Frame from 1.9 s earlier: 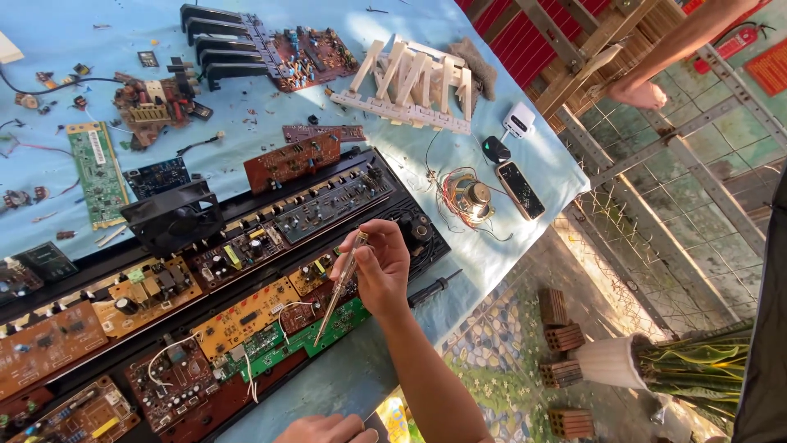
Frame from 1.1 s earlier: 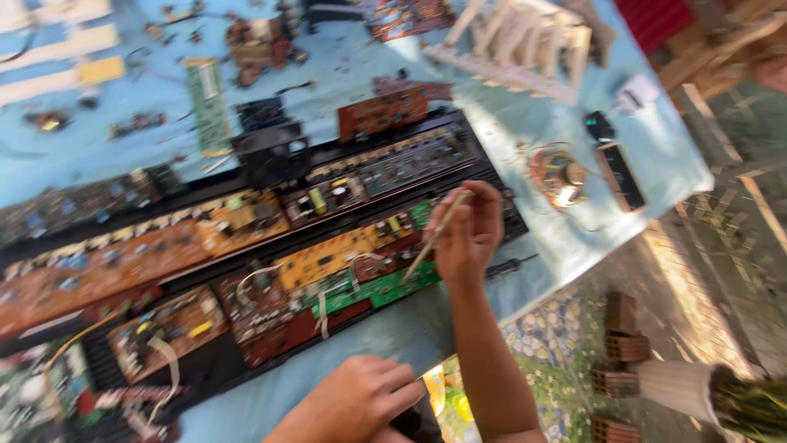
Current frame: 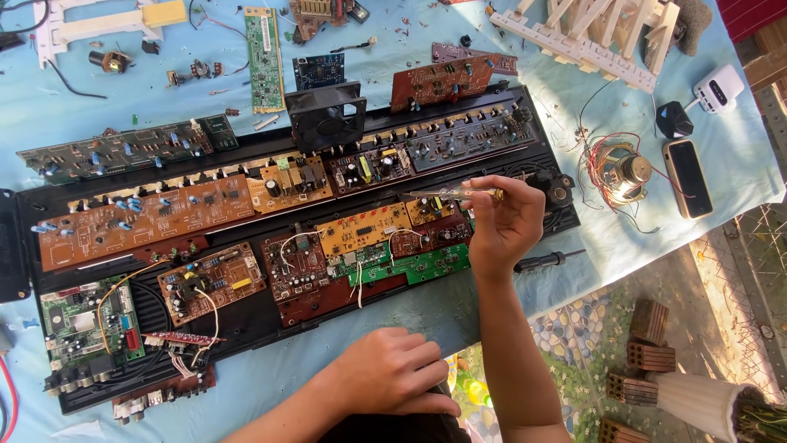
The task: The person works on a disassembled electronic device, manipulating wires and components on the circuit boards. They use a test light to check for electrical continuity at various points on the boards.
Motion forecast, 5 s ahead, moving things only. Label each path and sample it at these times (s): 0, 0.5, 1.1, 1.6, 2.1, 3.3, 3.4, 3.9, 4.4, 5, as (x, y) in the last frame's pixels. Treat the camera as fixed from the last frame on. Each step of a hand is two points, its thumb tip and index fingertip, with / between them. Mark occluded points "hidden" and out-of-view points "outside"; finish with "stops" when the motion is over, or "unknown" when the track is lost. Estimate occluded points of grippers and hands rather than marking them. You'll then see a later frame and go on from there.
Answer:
right hand: (480, 192)/(497, 183) (477, 189)/(490, 180) (483, 191)/(494, 159) (480, 190)/(484, 168) (478, 190)/(482, 172) (475, 196)/(479, 189) (481, 194)/(479, 177) (489, 195)/(490, 180) stops

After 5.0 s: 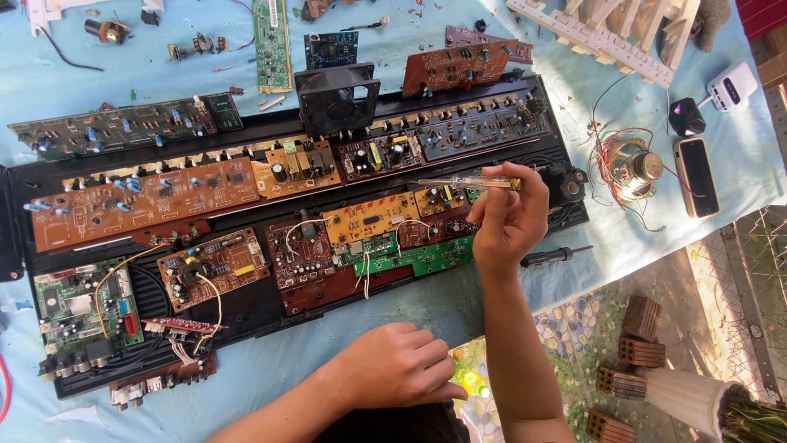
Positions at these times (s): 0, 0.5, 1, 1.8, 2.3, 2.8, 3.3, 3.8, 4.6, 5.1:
clear-handled test light screwdriver: (470, 182) (469, 181) (468, 183) (469, 181) (468, 181) (469, 182) (471, 184) (486, 182) stops
left hand: (468, 395)/(430, 370) (467, 394)/(430, 371) (466, 396)/(432, 370) (468, 395)/(431, 371) (467, 393)/(431, 371) (466, 406)/(440, 373) (430, 434)/(441, 385) (449, 402)/(425, 386) (484, 422)/(473, 385) (471, 425)/(480, 385)

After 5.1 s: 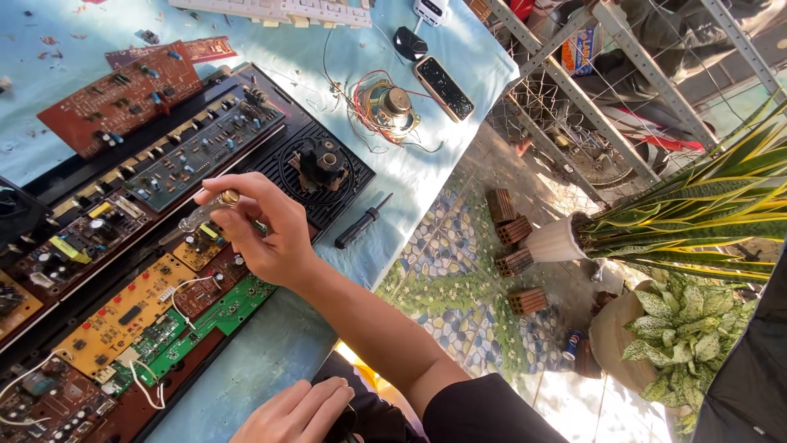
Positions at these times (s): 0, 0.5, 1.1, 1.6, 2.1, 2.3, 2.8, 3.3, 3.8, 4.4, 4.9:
clear-handled test light screwdriver: (202, 214) (197, 219) (195, 222) (193, 223) (188, 223) (191, 223) (186, 225) (193, 223) (198, 221) stops
left hand: (361, 432)/(354, 386) (351, 431)/(346, 400) (343, 436)/(324, 420) (335, 404)/(316, 414) (338, 408)/(321, 410) (333, 409)/(320, 410) (311, 425)/(309, 418) (321, 431)/(317, 405) outside/(312, 405) outside/(317, 412) outside/(316, 408)
right hand: (220, 212)/(209, 188) (220, 214)/(210, 189) (223, 212)/(212, 193) (221, 212)/(213, 192) (221, 211)/(213, 192) (221, 214)/(214, 193) (223, 212)/(212, 194) (222, 211)/(215, 194) (230, 207)/(227, 190) stops

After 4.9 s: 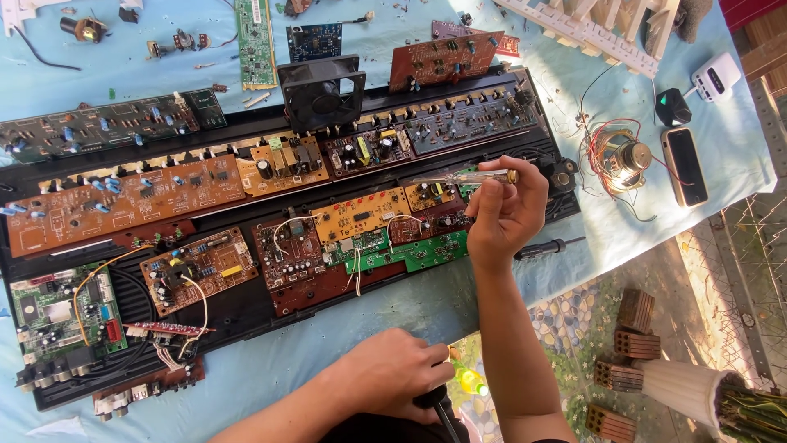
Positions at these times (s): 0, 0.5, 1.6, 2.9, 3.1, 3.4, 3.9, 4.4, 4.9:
left hand: (440, 417)/(435, 374) outside/(433, 372) (451, 366)/(447, 357) (457, 374)/(435, 373) (454, 365)/(438, 363) (456, 363)/(447, 356) (454, 375)/(453, 366) (455, 375)/(439, 372) (456, 378)/(440, 374)

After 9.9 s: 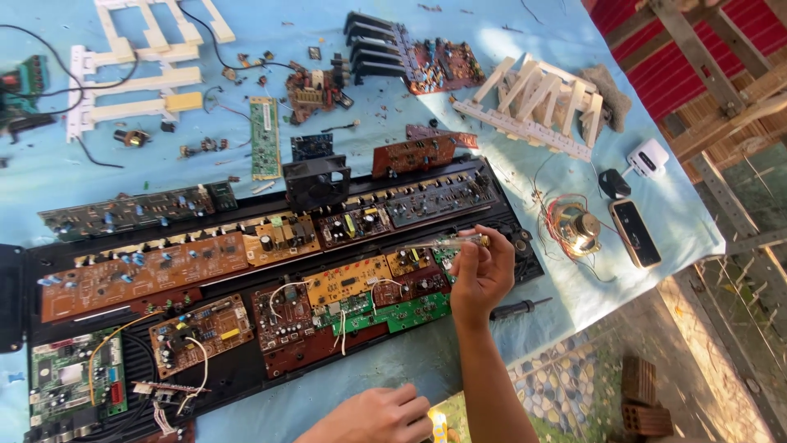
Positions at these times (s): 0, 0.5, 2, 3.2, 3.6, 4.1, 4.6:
clear-handled test light screwdriver: (449, 242) (447, 242) (446, 245) (429, 250) (425, 251) (428, 250) (417, 254)
left hand: (436, 432)/(410, 429) (431, 425)/(414, 426) outside/(423, 430) outside/(409, 420) outside/(407, 421) outside/(405, 421) outside/(404, 418)
right hand: (472, 245)/(476, 233) (470, 243)/(476, 233) (469, 244)/(473, 236) (448, 247)/(455, 237) (442, 248)/(449, 237) (445, 248)/(449, 236) (434, 252)/(440, 244)

